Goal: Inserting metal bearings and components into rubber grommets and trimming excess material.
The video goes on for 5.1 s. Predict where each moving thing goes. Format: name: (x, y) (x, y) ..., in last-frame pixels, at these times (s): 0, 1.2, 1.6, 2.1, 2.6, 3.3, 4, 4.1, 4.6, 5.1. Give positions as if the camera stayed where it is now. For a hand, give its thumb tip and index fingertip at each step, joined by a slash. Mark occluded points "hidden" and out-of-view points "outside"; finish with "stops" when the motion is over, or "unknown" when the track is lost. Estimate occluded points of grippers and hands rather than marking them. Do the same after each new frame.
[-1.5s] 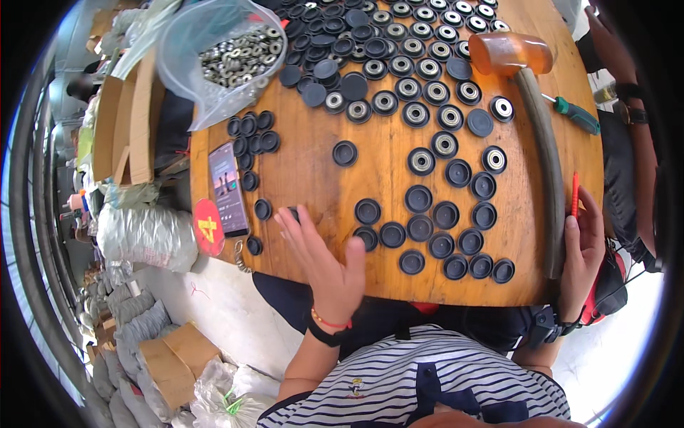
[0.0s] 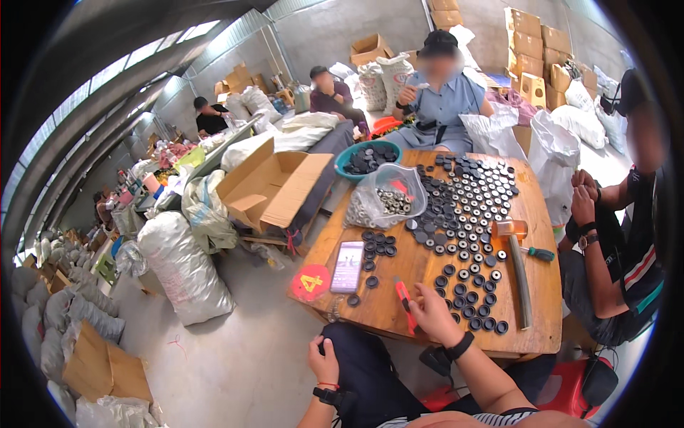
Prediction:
red utility knife: (406, 306) (393, 296) stops
left hand: (326, 342)/(321, 340) (336, 386)/(326, 374) (327, 370)/(325, 368) (336, 414)/(332, 415) (400, 240)/(396, 238) (386, 207)/(376, 212) (386, 207)/(384, 210) (385, 207)/(383, 210) (376, 194)/(373, 202) (421, 292)/(431, 299)
right hand: (412, 305)/(416, 291) (541, 320)/(535, 321) (552, 368)/(565, 360) (507, 411)/(508, 416) (514, 324)/(515, 319) (513, 333)/(522, 317) (519, 333)/(530, 314) (517, 334)/(529, 314) (513, 329)/(526, 309) (512, 293)/(529, 259)

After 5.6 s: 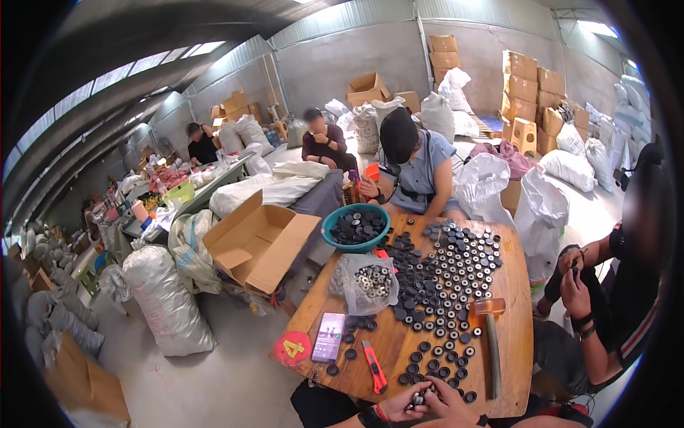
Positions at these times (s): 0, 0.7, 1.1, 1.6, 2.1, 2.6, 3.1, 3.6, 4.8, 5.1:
handful of metal bearings: (418, 399) (418, 410) (411, 400) (411, 405) (420, 404) (421, 406) (422, 415) (423, 423) (422, 414) (424, 420)
round metal bearing: hidden hidden (521, 364) (508, 385) (486, 390) (470, 393) (470, 385) stops
left hand: (426, 385)/(429, 397) (426, 392)/(432, 403) (414, 384)/(426, 394) (414, 389)/(423, 402) (425, 391)/(432, 404) (428, 392)/(434, 405) (435, 400)/(436, 412) (438, 412)/(435, 424) (430, 403)/(438, 408) (433, 408)/(439, 415)
right hand: (425, 396)/(426, 381) (431, 403)/(432, 390) (513, 371)/(517, 363) (504, 388)/(511, 376) (486, 398)/(494, 387) (467, 403)/(473, 396) (450, 409)/(457, 392) (437, 422)/(439, 406) (456, 400)/(461, 393) (447, 408)/(448, 397)

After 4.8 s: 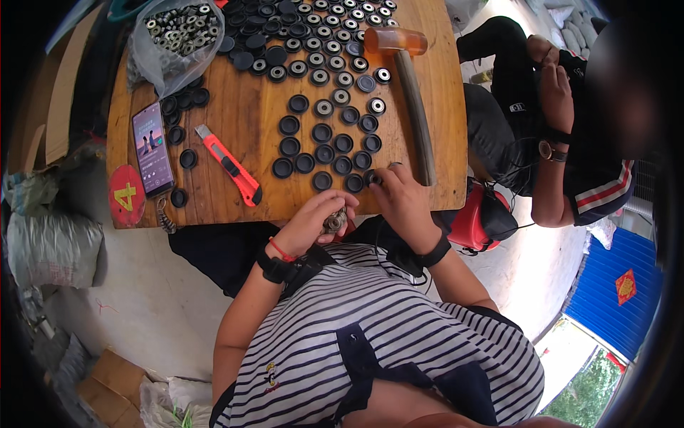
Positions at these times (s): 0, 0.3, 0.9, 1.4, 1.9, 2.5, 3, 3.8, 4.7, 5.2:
handful of metal bearings: (335, 221) (340, 230) (341, 226) (339, 218) (343, 203) (336, 213) (341, 206) hidden hidden hidden
left hand: (339, 202)/(353, 205) (346, 209)/(358, 216) (346, 206)/(357, 221) (344, 198)/(363, 203) (358, 204)/(362, 201) (345, 197)/(363, 193) (350, 197)/(363, 203) (358, 197)/(366, 210) (350, 204)/(357, 212) (341, 199)/(348, 208)
right hand: (374, 188)/(379, 176) (369, 209)/(365, 190) (364, 221)/(351, 201) (376, 155)/(378, 140) (375, 165)/(372, 145) (376, 132)/(376, 118) (373, 132)/(373, 118) (360, 126)/(362, 110) (349, 122)/(346, 112) (351, 94)/(355, 87)

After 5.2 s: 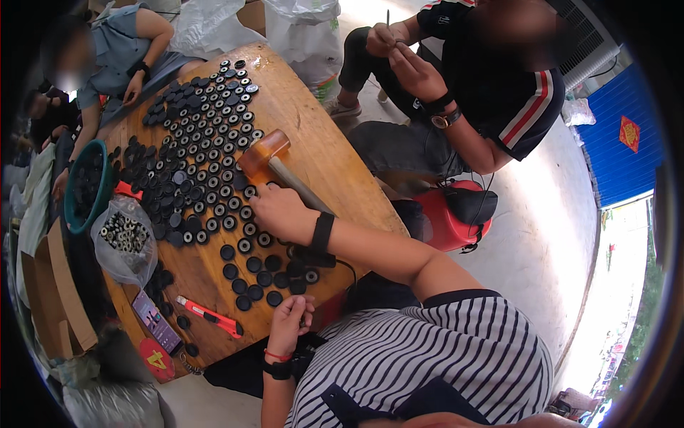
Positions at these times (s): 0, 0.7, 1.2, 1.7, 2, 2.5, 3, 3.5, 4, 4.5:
handful of metal bearings: hidden hidden (301, 314) (300, 312) (296, 315) (289, 319) (282, 323) (285, 314) (304, 334) (316, 325)
round metal bearing: hidden hidden hidden hidden hidden hidden (309, 260) (296, 267) (291, 269) (291, 269)
left hand: (300, 299)/(311, 301) (304, 297)/(314, 297) (296, 299)/(308, 290) (298, 300)/(305, 286) (306, 299)/(311, 285) (302, 299)/(308, 287) (280, 314)/(281, 294) (283, 302)/(291, 285) (299, 309)/(311, 292) (310, 309)/(327, 304)
right hand: (260, 216)/(260, 208) (305, 304)/(292, 297) (290, 267)/(280, 256) (279, 265)/(271, 256) (287, 268)/(283, 261) (309, 311)/(292, 304) (317, 264)/(311, 252) (304, 270)/(301, 261) (311, 318)/(298, 307) (322, 312)/(309, 301)

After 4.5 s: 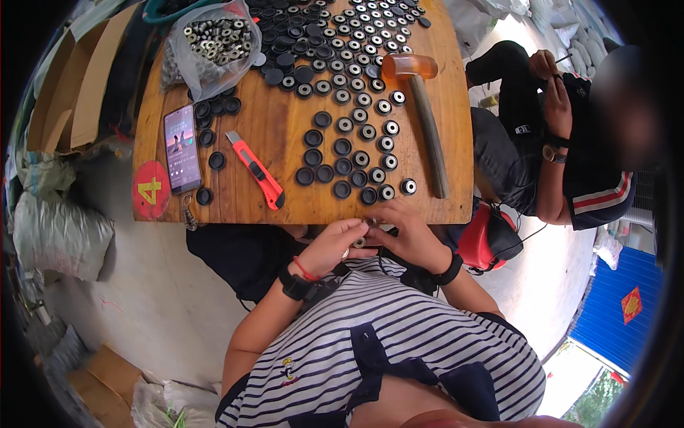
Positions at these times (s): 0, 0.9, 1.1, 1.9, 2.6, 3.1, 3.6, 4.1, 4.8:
handful of metal bearings: (356, 243) (342, 232) (340, 231) (332, 232) (333, 239) (334, 238) (332, 239) hidden hidden
round metal bearing: (373, 221) (370, 196) stops
left hand: (363, 224)/(378, 229) (343, 209)/(362, 206) (334, 204)/(360, 203) (331, 199)/(358, 202) (309, 195)/(356, 205) (317, 190)/(363, 202) (313, 190)/(360, 202) (314, 193)/(362, 205) (314, 190)/(340, 195)
right hand: (374, 233)/(371, 215) (372, 202)/(375, 186) (358, 232)/(350, 208) (364, 189)/(367, 176) (338, 238)/(335, 224) (345, 197)/(343, 183) (343, 202)/(343, 187) (343, 248)/(333, 233) (347, 177)/(349, 163)

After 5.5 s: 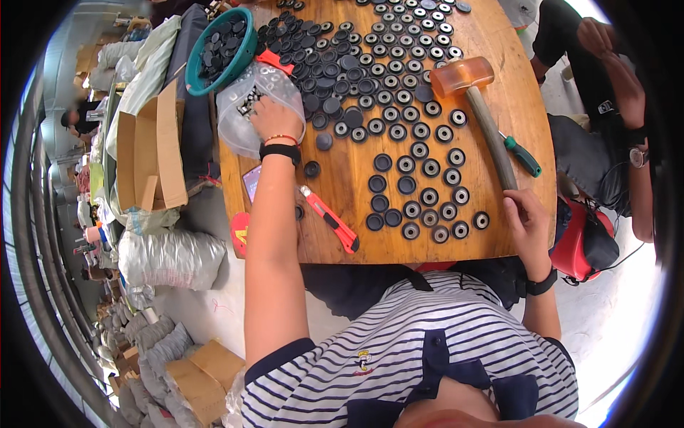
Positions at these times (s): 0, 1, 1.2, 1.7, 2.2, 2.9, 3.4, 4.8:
handful of metal bearings: hidden (397, 280) (403, 280) (393, 240) (386, 259) (392, 262) (392, 256) (398, 243)
round metal bearing: hidden hidden hidden (396, 235) (406, 185) (400, 188) hidden hidden
left hand: (292, 101)/(274, 103) (400, 253)/(410, 266) (400, 252)/(418, 269) (394, 236)/(408, 243) (383, 233)/(405, 241) (389, 233)/(407, 246) (389, 234)/(408, 234) (400, 239)/(412, 229)
right hand: (505, 201)/(506, 196) (408, 269)/(401, 251) (411, 270)/(404, 251) (414, 239)/(398, 221) (414, 189)/(411, 174) (402, 240)/(388, 223) (390, 179)/(387, 167) (389, 186)/(382, 172)

